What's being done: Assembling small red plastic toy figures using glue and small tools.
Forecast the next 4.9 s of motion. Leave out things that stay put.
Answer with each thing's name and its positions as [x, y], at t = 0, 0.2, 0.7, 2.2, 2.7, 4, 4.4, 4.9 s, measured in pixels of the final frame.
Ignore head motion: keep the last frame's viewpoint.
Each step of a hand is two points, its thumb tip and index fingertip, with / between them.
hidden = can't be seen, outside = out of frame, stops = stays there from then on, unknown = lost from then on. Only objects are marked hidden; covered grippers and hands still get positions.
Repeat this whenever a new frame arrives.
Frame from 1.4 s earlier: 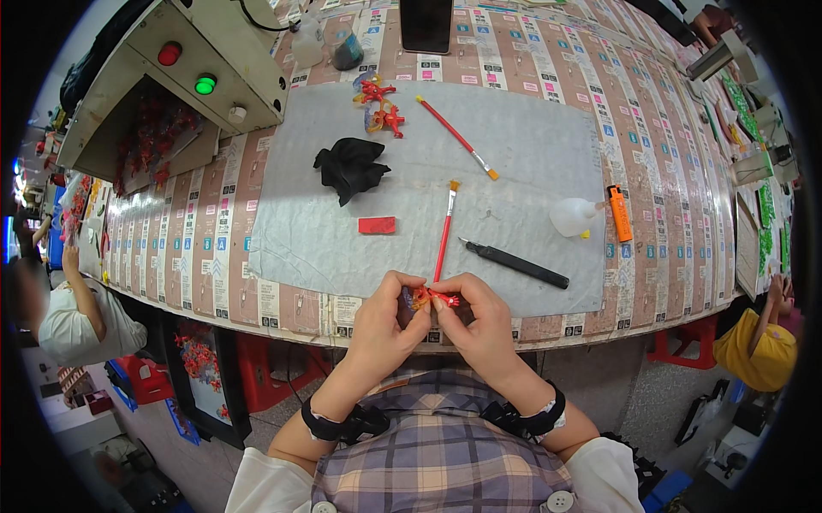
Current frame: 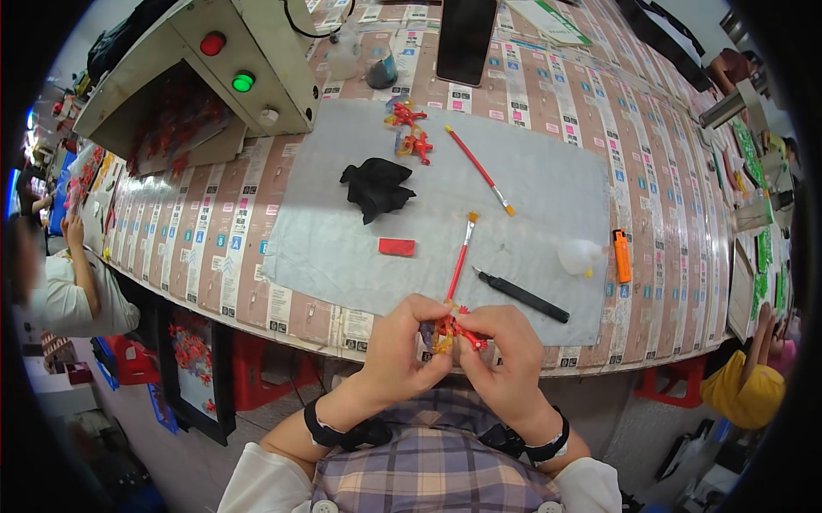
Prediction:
left hand: [450, 347]/[443, 308] [453, 354]/[444, 313] [455, 358]/[444, 316] [451, 348]/[442, 309] [451, 344]/[442, 309] [443, 325]/[443, 346] [432, 305]/[443, 358] [448, 330]/[435, 348]
right hand: [460, 337]/[464, 320] [459, 342]/[465, 324] [459, 347]/[472, 319] [461, 341]/[471, 313] [463, 341]/[468, 322] [468, 323]/[469, 326] [471, 315]/[469, 324] [477, 316]/[467, 310]

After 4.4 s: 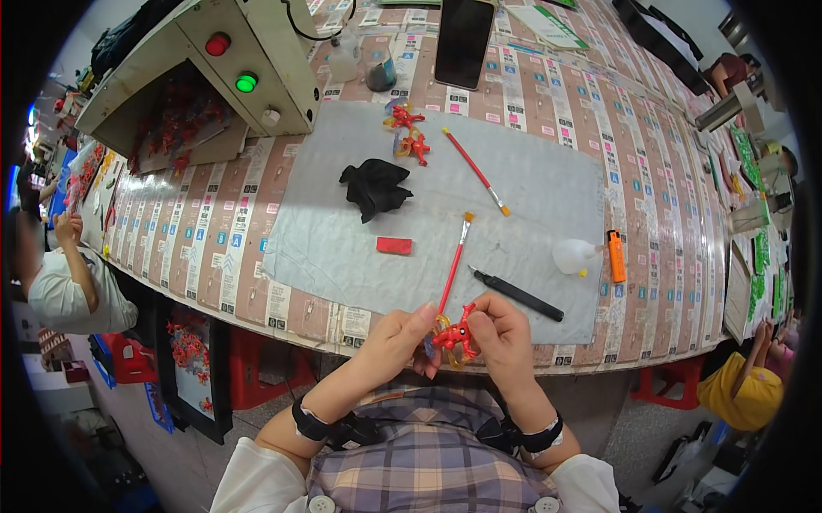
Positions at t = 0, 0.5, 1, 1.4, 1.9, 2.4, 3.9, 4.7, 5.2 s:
red plastic toy figure with translucent yellow and blue parts: [451, 337] [457, 337] [446, 321] [448, 321] [450, 326] [457, 327] stops
left hand: [428, 301]/[438, 354] [444, 326]/[431, 345] [440, 346]/[428, 314] [445, 352]/[431, 317] [447, 353]/[432, 322] [444, 354]/[447, 319] [456, 347]/[458, 327] stops
right hand: [467, 311]/[464, 321] [472, 312]/[463, 307] [469, 333]/[474, 321] [472, 332]/[475, 325] [471, 334]/[480, 319] [465, 340]/[476, 323] stops

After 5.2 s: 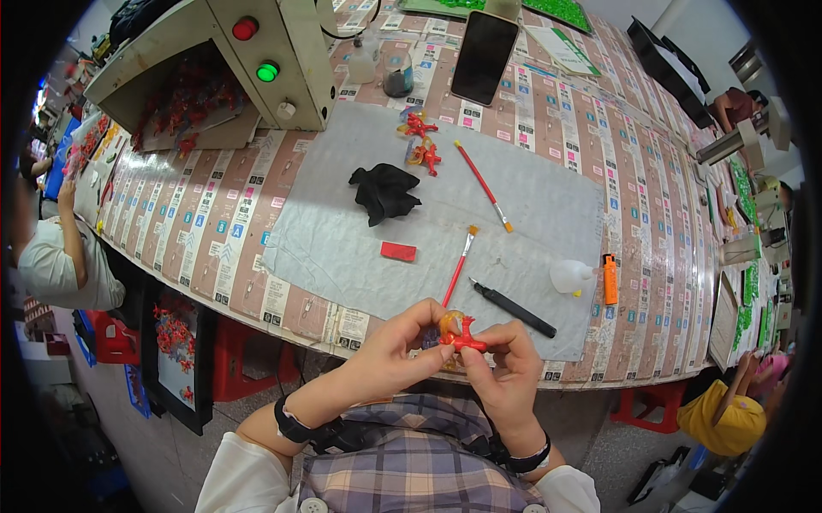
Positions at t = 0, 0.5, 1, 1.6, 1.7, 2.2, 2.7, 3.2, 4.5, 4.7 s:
red plastic toy figure with translucent yellow and blue parts: [457, 337] [458, 337] [457, 333] [455, 337] [455, 337] [445, 327] [447, 327] [438, 324] stops
translucent white glue bottle: [569, 276] [569, 276] [569, 276] [569, 276] [569, 276] [569, 276] [572, 275] [573, 333] [558, 346] [596, 307]
left hand: [454, 351]/[457, 334] [453, 354]/[455, 334] [459, 355]/[458, 331] [454, 369]/[452, 327] [455, 370]/[452, 326] [438, 350]/[444, 311] [435, 350]/[443, 313] [431, 352]/[434, 306] [424, 348]/[430, 307] [420, 341]/[430, 308]
right hand: [461, 351]/[473, 340] [465, 349]/[476, 337] [468, 342]/[476, 329] [484, 320]/[468, 310] [484, 320]/[469, 312] [603, 301]/[597, 292] [560, 282]/[578, 262] [581, 356]/[575, 317] [570, 361]/[571, 322] [594, 311]/[602, 298]

